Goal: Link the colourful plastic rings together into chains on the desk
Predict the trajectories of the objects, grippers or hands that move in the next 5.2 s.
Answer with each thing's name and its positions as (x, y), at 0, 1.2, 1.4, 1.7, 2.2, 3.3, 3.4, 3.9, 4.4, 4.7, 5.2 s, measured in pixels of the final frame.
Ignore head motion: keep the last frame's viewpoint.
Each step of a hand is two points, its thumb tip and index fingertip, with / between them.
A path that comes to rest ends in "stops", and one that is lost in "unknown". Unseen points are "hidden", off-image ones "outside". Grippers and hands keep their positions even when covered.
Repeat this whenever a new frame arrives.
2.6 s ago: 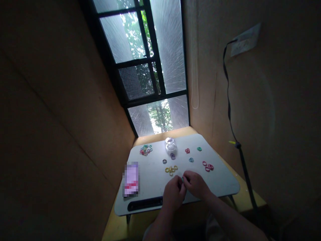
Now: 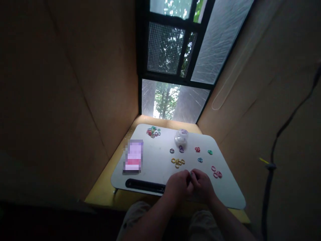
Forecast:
right hand: (191, 173)/(194, 181) (195, 175)/(195, 181) (195, 175)/(195, 181) (194, 175)/(194, 181) (194, 175)/(195, 182) (193, 174)/(194, 181) (194, 174)/(194, 181) (196, 177)/(195, 183) (196, 178)/(195, 182) (197, 178)/(196, 182) (193, 176)/(192, 178)

